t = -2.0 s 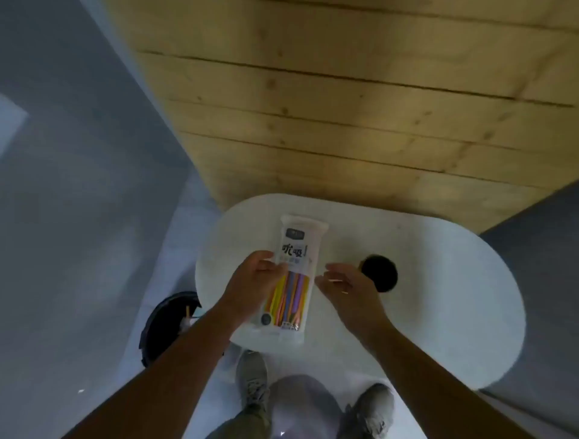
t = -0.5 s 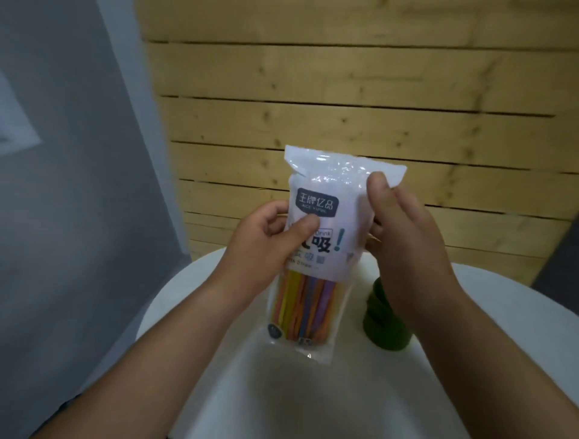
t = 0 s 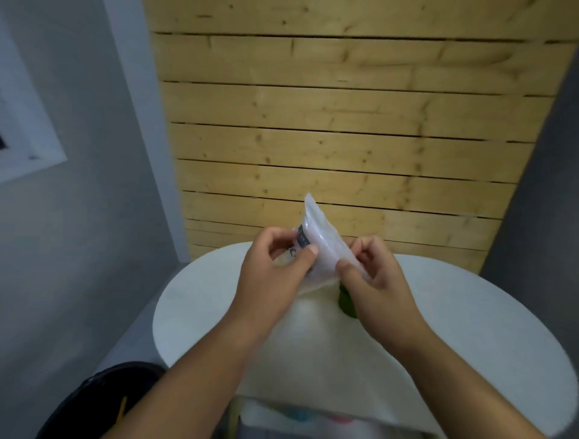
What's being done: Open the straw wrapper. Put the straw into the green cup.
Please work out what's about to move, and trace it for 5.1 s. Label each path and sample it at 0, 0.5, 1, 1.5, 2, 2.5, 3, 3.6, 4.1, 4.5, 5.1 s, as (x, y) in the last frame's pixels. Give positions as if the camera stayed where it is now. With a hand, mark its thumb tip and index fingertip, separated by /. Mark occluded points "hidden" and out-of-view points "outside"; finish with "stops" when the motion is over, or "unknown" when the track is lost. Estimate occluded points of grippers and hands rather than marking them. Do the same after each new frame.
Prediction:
plastic straw packet: (318, 249) (307, 278) (304, 280) (306, 283) (308, 275) (299, 277) (277, 257) (276, 219) (232, 230) (228, 244) (217, 253)
left hand: (317, 248)/(302, 239) (314, 279)/(302, 276) (309, 282)/(300, 277) (310, 286)/(314, 288) (314, 282)/(314, 286) (290, 261)/(305, 268) (255, 230)/(287, 230) (318, 224)/(296, 207) (284, 233)/(285, 223) (266, 236)/(271, 231) (251, 238)/(253, 234)
right hand: (338, 265)/(345, 265) (318, 297)/(319, 293) (315, 295)/(315, 292) (315, 287)/(309, 299) (317, 280)/(323, 292) (338, 270)/(331, 285) (351, 270)/(337, 271) (361, 265)/(334, 263) (364, 259)/(343, 269) (354, 256)/(348, 262) (384, 249)/(379, 253)

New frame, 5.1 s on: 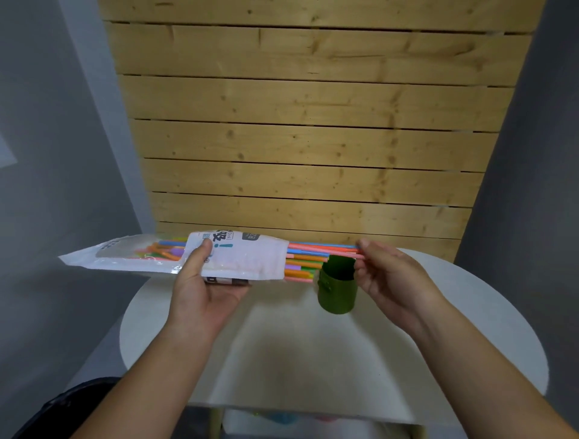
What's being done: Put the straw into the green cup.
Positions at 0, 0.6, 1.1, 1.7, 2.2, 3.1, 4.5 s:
plastic straw packet: (183, 254) (191, 261) (195, 261) (222, 260) (213, 256) (215, 255) (205, 257)
bunch of blue, red and pink straws: (294, 247) (318, 248) (399, 230) (398, 241) (378, 250) stops
left hand: (219, 237)/(223, 232) (225, 242)/(232, 240) (228, 241)/(233, 241) (252, 245)/(259, 245) (243, 244)/(249, 239) (245, 243)/(251, 237) (234, 241)/(241, 236)
right hand: (358, 242)/(354, 245) (357, 234)/(335, 241) (438, 216)/(421, 221) (400, 217)/(387, 230) (372, 247)/(378, 267) (348, 262)/(342, 261) (364, 244)/(358, 246)

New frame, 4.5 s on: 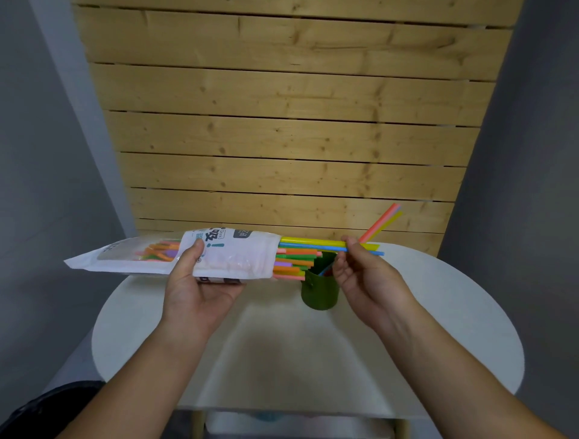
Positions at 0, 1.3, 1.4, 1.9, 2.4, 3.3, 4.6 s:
bunch of yellow and blue straws: (303, 244) (360, 249) (360, 250) (351, 251) stops
bunch of green, pink and orange straws: hidden hidden hidden hidden hidden (269, 260) (338, 244)
left hand: (210, 237)/(218, 232) (218, 243)/(224, 239) (216, 243)/(222, 239) (222, 244)/(228, 242) (225, 242)/(233, 237) (211, 239)/(215, 233) (206, 242)/(213, 237)
right hand: (344, 239)/(339, 241) (366, 230)/(367, 233) (361, 233)/(362, 240) (351, 246)/(371, 246) (321, 264)/(319, 270) (344, 243)/(331, 255) (395, 222)/(380, 228)

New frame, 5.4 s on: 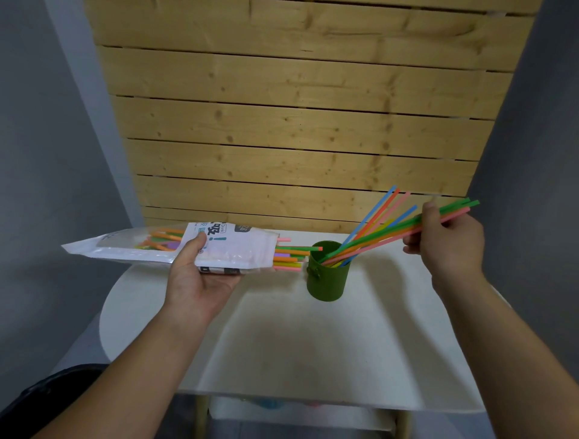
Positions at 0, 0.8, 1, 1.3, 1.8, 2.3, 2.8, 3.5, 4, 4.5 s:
plastic straw packet: (177, 247) (179, 244) (182, 244) (187, 244) (182, 245) (181, 246) (180, 246) (165, 247) (160, 248) (160, 250)
bunch of green, pink and orange straws: (398, 230) (370, 239) stops
bunch of green and orange straws: hidden hidden hidden hidden (282, 245) (291, 241) (298, 235) (352, 228) (401, 230) (435, 243)
left hand: (213, 230)/(220, 226) (216, 228)/(221, 225) (219, 228)/(224, 224) (225, 230)/(229, 225) (220, 230)/(224, 225) (219, 231)/(223, 225) (215, 230)/(220, 224) (200, 228)/(206, 223) (195, 229)/(201, 224) (196, 230)/(202, 225)
right hand: (433, 202)/(413, 225) (359, 239)/(373, 264) (342, 241)/(342, 269) (308, 257)/(311, 246) (343, 245)/(342, 239) (324, 237)/(321, 227) (344, 224)/(332, 232) (396, 220)/(388, 222) (451, 217)/(441, 224) (475, 229)/(468, 238)

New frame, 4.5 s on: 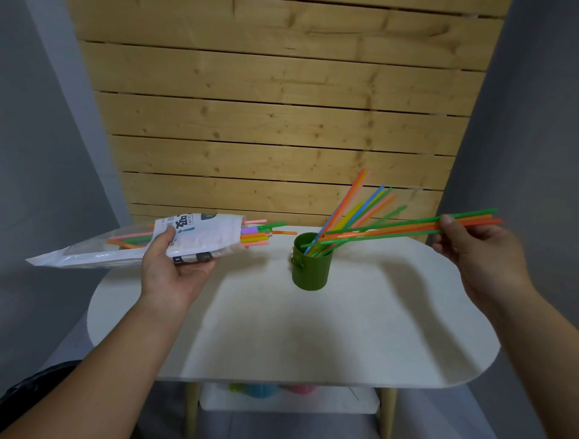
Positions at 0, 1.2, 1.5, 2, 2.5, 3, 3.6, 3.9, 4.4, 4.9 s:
plastic straw packet: (147, 243) (163, 241) (166, 239) (179, 241) (173, 239) (177, 237) (176, 242) (164, 239) (154, 241) (155, 240)
bunch of green and orange straws: (405, 228) (347, 228) (347, 228) (347, 228) (347, 228) (347, 228) hidden hidden hidden hidden
bunch of pink, green and orange straws: hidden hidden hidden hidden (267, 239) (283, 234) (292, 232) (322, 221) (378, 220) (382, 221)
left hand: (182, 223)/(189, 218) (200, 224)/(205, 220) (204, 223)/(207, 219) (217, 226)/(221, 221) (210, 225)/(214, 221) (210, 223)/(217, 218) (210, 227)/(216, 223) (199, 225)/(205, 220) (188, 225)/(195, 221) (190, 224)/(197, 220)
right hand: (445, 217)/(440, 225) (347, 227)/(371, 230) (319, 237)/(311, 253) (303, 242)/(299, 245) (323, 227)/(318, 237) (311, 221)/(295, 228) (329, 217)/(319, 227) (358, 204)/(343, 213) (421, 207)/(407, 217) (401, 193)/(392, 211)

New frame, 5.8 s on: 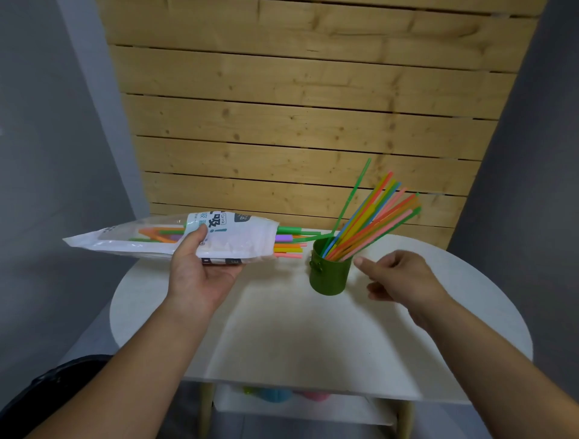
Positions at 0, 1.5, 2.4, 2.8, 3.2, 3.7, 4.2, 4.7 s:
plastic straw packet: (178, 235) (187, 233) (197, 237) (184, 236) (183, 236) (189, 237) stops
bunch of mostly green straws: hidden (286, 234) (316, 232) (348, 226) (401, 227) (424, 225) (374, 230) (401, 228)
left hand: (215, 222)/(219, 216) (221, 220)/(223, 213) (231, 226)/(235, 218) (219, 223)/(224, 217) (218, 224)/(223, 216) (225, 224)/(228, 218) (222, 227)/(226, 220) (226, 228)/(231, 221)
right hand: (355, 258)/(373, 270) (357, 226)/(335, 240) (357, 216)/(343, 223) (389, 208)/(374, 211) (442, 210)/(424, 213) (456, 203)/(435, 221) (388, 206)/(377, 221) (435, 200)/(421, 218)

